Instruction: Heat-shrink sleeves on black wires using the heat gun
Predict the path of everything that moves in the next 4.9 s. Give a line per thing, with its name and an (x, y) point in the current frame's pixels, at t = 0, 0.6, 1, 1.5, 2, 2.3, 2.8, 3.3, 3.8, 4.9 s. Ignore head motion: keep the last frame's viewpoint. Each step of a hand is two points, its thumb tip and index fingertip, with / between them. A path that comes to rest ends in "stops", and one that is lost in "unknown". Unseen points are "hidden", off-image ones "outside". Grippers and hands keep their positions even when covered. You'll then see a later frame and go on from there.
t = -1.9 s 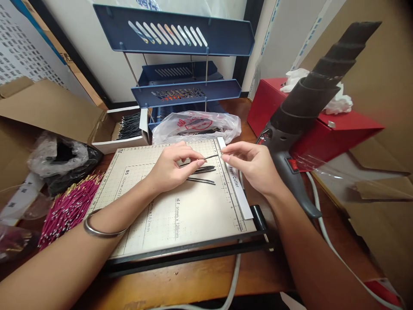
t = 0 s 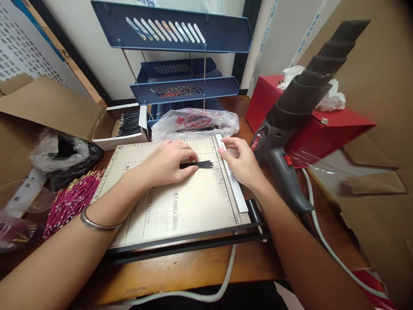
bunch of black wires: (196, 164) (175, 164) (127, 117) (133, 122) (131, 124) (131, 127) (129, 122) hidden hidden hidden
bunch of black wires: hidden hidden hidden hidden hidden hidden hidden hidden (211, 130) (196, 129)
left hand: (196, 167)/(195, 165) (157, 165)/(163, 172) (119, 128)/(120, 125) (142, 120)/(137, 115) (137, 118)/(133, 113) (136, 117)/(134, 114) (123, 102)/(125, 103) (204, 135)/(209, 138) (202, 137)/(205, 139) (190, 126)/(192, 128)
right hand: (218, 149)/(219, 143) (225, 142)/(223, 138) (221, 142)/(220, 137) stops

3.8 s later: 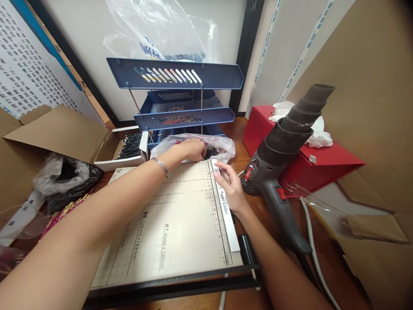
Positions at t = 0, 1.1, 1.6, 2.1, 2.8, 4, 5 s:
bunch of black wires: (209, 153) (194, 153) (197, 178) (192, 185) (195, 187) stops
left hand: (200, 160)/(204, 161) (188, 151)/(191, 151) (188, 180)/(192, 181) (189, 189)/(192, 185) (191, 189)/(191, 189) (195, 186)/(195, 189) (198, 186)/(197, 189)

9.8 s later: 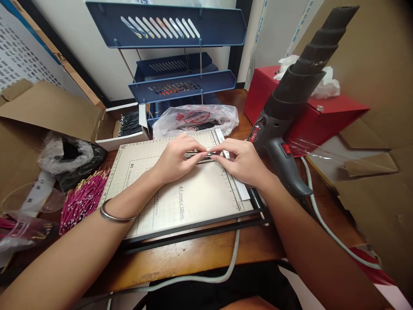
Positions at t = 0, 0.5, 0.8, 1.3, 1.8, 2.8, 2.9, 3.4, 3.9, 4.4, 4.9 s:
left hand: (207, 153)/(206, 157) (207, 153)/(206, 157) (208, 154)/(207, 158) (208, 156)/(209, 160) (207, 157)/(206, 161) (200, 163)/(194, 168) (198, 160)/(193, 169) (197, 164)/(193, 167) (199, 162)/(197, 165) (202, 160)/(200, 160) (203, 156)/(206, 160)
right hand: (213, 156)/(207, 155) (214, 155)/(210, 156) (212, 155)/(211, 157) (214, 156)/(214, 161) (219, 157)/(219, 163) (218, 161)/(219, 165) (218, 162)/(218, 165) (222, 162)/(222, 164) (222, 158)/(219, 162) (220, 156)/(219, 160) (214, 157)/(212, 157)

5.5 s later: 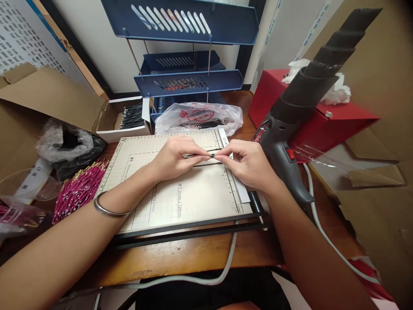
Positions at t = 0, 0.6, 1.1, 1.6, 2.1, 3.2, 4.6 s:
left hand: (209, 157)/(212, 161) (211, 158)/(211, 159) (206, 155)/(210, 158) (205, 155)/(208, 155) (199, 152)/(196, 157) (200, 159)/(198, 162) (206, 150)/(205, 155)
right hand: (217, 156)/(215, 160) (221, 155)/(221, 161) (223, 155)/(227, 161) (223, 154)/(226, 158) (218, 160)/(216, 159) (223, 159)/(219, 160) (215, 154)/(212, 155)

